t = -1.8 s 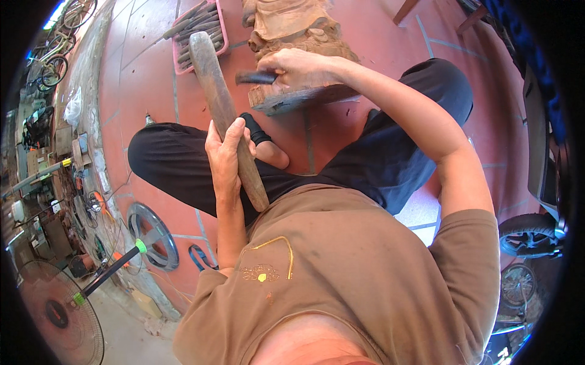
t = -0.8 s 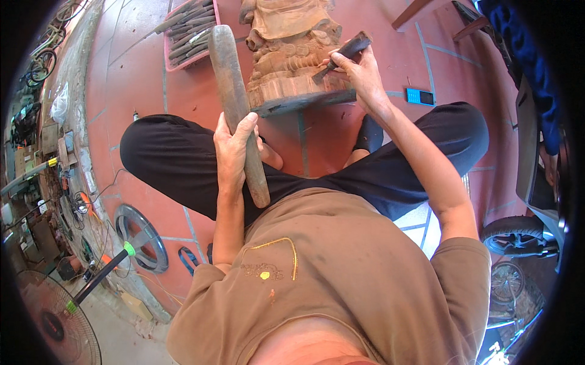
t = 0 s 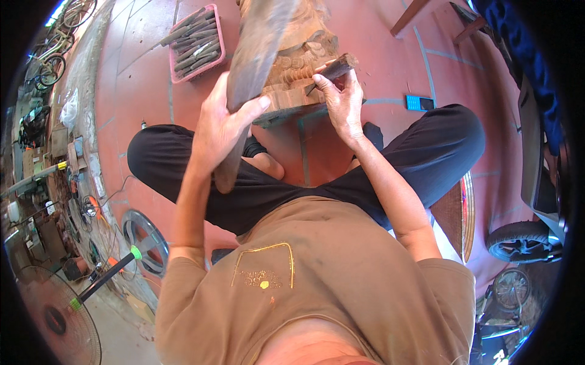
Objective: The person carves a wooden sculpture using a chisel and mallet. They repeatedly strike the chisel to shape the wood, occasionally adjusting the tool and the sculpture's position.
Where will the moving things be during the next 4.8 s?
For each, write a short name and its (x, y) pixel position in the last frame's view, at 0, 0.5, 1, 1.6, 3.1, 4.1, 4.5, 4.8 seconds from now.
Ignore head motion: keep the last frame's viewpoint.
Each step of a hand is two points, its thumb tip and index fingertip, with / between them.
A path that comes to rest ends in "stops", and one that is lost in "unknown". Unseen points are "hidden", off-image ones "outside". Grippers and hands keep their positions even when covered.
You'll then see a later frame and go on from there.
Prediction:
long wooden mallet: (247, 78) (298, 68) (288, 66) (260, 53) (237, 71) (249, 62) (254, 62) (254, 63)
dark-handled chisel: (330, 73) (325, 78) (326, 76) (335, 74) (333, 70) (337, 79) (347, 84) (341, 83)
left hand: (268, 100)/(255, 83) (309, 86)/(305, 47) (302, 82)/(293, 43) (289, 64)/(275, 44) (270, 44)/(265, 40) (278, 52)/(272, 45) (285, 52)/(279, 38) (286, 54)/(279, 42)
right hand: (315, 76)/(325, 67) (313, 75)/(323, 67) (315, 72)/(322, 65) (328, 71)/(334, 64) (324, 67)/(332, 60) (329, 74)/(335, 68) (339, 82)/(347, 74) (330, 83)/(339, 74)

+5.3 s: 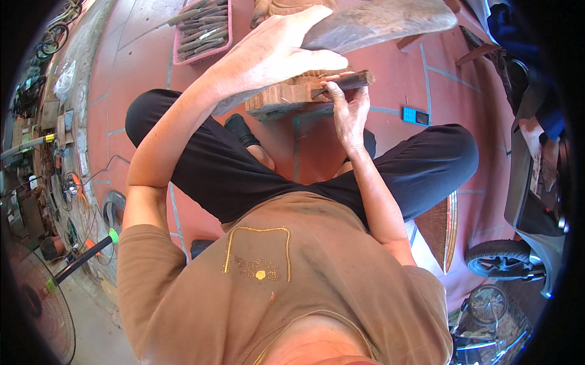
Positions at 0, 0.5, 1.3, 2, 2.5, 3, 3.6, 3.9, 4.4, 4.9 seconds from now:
long wooden mallet: (313, 41) (311, 63) (313, 67) (295, 53) (319, 48) (318, 63) (294, 54) (238, 73) (230, 107) (225, 119)
dark-handled chisel: (344, 83) (338, 82) (338, 87) (347, 88) (344, 90) (340, 89) (344, 88) (344, 77) (281, 89) (255, 110)
left hand: (336, 60)/(329, 24) (330, 83)/(331, 38) (328, 84)/(332, 44) (315, 67)/(308, 33) (345, 69)/(342, 20) (335, 87)/(349, 39) (315, 69)/(312, 36) (249, 58)/(253, 50) (232, 95)/(233, 100) (223, 109)/(226, 112)
right hand: (329, 82)/(339, 75) (326, 80)/(334, 74) (330, 80)/(339, 74) (339, 84)/(347, 78) (331, 88)/(341, 82) (329, 88)/(337, 82) (335, 83)/(342, 79) (329, 78)/(339, 66) (272, 96)/(276, 80) (256, 120)/(249, 102)

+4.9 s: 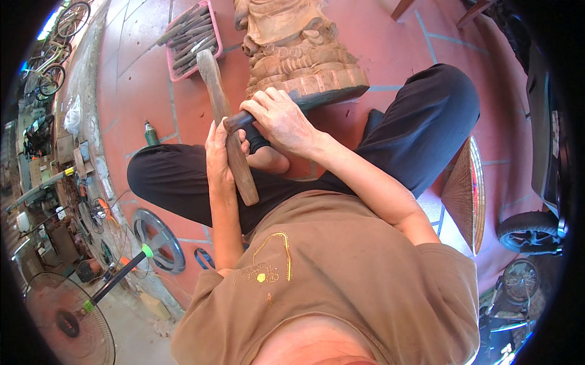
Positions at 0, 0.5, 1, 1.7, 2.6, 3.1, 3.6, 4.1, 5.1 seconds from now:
long wooden mallet: (227, 128) (228, 129) (230, 130) (212, 137) (171, 153) (197, 145) (214, 142) (213, 139) (229, 131)
dark-handled chisel: (254, 114) (255, 111) (256, 108) (261, 100) (262, 97) (262, 96) (257, 105) (255, 98) (261, 92)
left hand: (223, 119)/(227, 121) (225, 120)/(230, 121) (230, 121)/(233, 126) (233, 145)/(215, 129) (206, 153)/(187, 143) (228, 146)/(212, 136) (229, 144)/(222, 137) (229, 143)/(221, 134) (241, 142)/(230, 129)
right hand: (257, 123)/(245, 107) (261, 120)/(248, 105) (264, 114)/(250, 101) (263, 110)/(254, 94) (267, 104)/(256, 90) (265, 105)/(257, 91) (259, 113)/(249, 98) (259, 109)/(248, 91) (264, 99)/(255, 85)

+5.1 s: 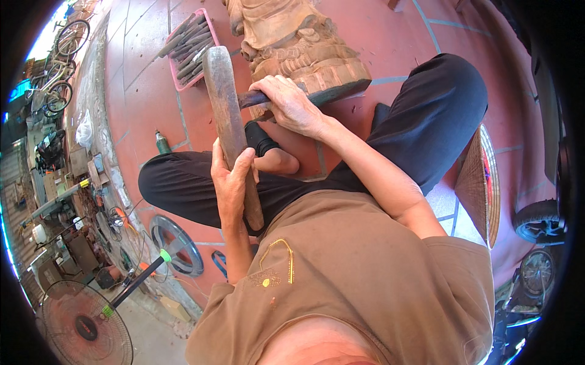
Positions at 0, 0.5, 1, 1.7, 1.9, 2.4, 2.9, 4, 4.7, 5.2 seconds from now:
long wooden mallet: (232, 137) (224, 143) (223, 142) (220, 140) (219, 140) (220, 137) (232, 134) (213, 133) (201, 138) (213, 134)
dark-handled chisel: (261, 96) (260, 93) (255, 108) (257, 95) (257, 95) (258, 91) (261, 86) (256, 87) (259, 82) (251, 100)
left hand: (244, 147)/(234, 135) (238, 145)/(231, 137) (237, 145)/(231, 140) (235, 145)/(228, 136) (235, 146)/(227, 135) (238, 145)/(228, 134) (249, 144)/(237, 132) (234, 143)/(222, 130) (217, 141)/(207, 128) (227, 137)/(222, 129)
right hand: (265, 102)/(254, 90) (262, 103)/(252, 88) (259, 117)/(246, 101) (256, 102)/(248, 87) (256, 102)/(248, 87) (257, 99)/(248, 84) (260, 95)/(250, 79) (254, 93)/(247, 80) (259, 90)/(250, 75) (255, 103)/(243, 90)

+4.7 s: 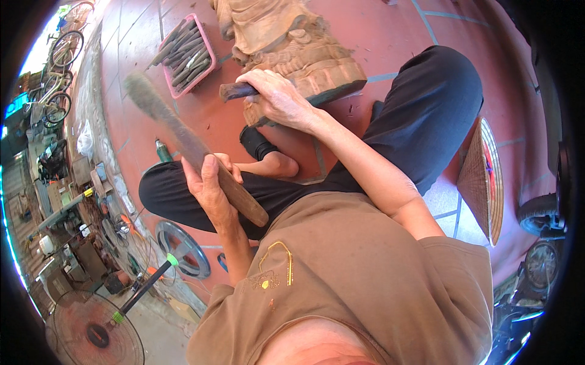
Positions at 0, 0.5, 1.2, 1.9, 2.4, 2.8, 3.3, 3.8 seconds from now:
long wooden mallet: (196, 152) (207, 147) (216, 142) (223, 143) (217, 147) (219, 144) (202, 150) (219, 145)
dark-handled chisel: (250, 89) (244, 108) (249, 95) (247, 101) (248, 109) (249, 107) (251, 101) (252, 98)
left hand: (212, 155)/(201, 141) (221, 149)/(216, 141) (236, 150)/(226, 140) (240, 151)/(234, 145) (233, 151)/(227, 147) (237, 153)/(231, 146) (231, 157)/(220, 148) (234, 153)/(225, 143)
right hand: (251, 98)/(241, 83) (249, 111)/(235, 99) (250, 103)/(240, 89) (254, 110)/(240, 97) (254, 119)/(238, 103) (252, 113)/(240, 100) (250, 110)/(240, 96) (255, 106)/(244, 92)

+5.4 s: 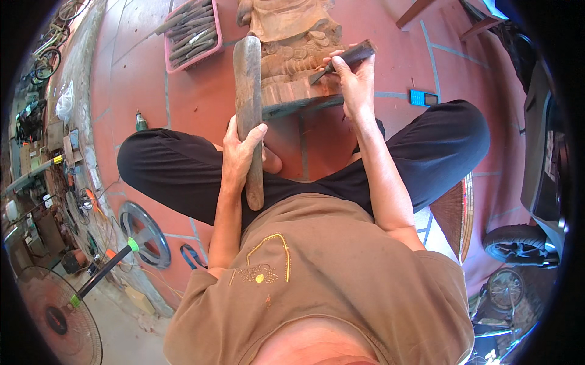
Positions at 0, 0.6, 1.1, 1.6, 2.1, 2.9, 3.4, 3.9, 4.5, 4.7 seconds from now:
long wooden mallet: (250, 123) (254, 117) (247, 82) (303, 43) (296, 28) (263, 40) (231, 46) (227, 54) (239, 53) (239, 52)
dark-handled chisel: (341, 62) (330, 55) (330, 55) (329, 57) (324, 53) (330, 50) (337, 53) (337, 54) (339, 55) (336, 58)
left hand: (263, 125)/(257, 120) (267, 119)/(260, 115) (272, 96)/(254, 62) (318, 63)/(319, 15) (317, 49)/(313, 1) (287, 54)/(276, 22) (257, 51)/(247, 34) (250, 54)/(246, 40) (268, 49)/(262, 35) (270, 48)/(264, 34)
right hand: (333, 57)/(348, 48) (318, 56)/(331, 42) (317, 55)/(325, 45) (320, 53)/(327, 44) (312, 53)/(321, 48) (320, 48)/(325, 41) (330, 48)/(332, 43) (327, 53)/(333, 44) (333, 50)/(333, 46) (326, 57)/(327, 49)

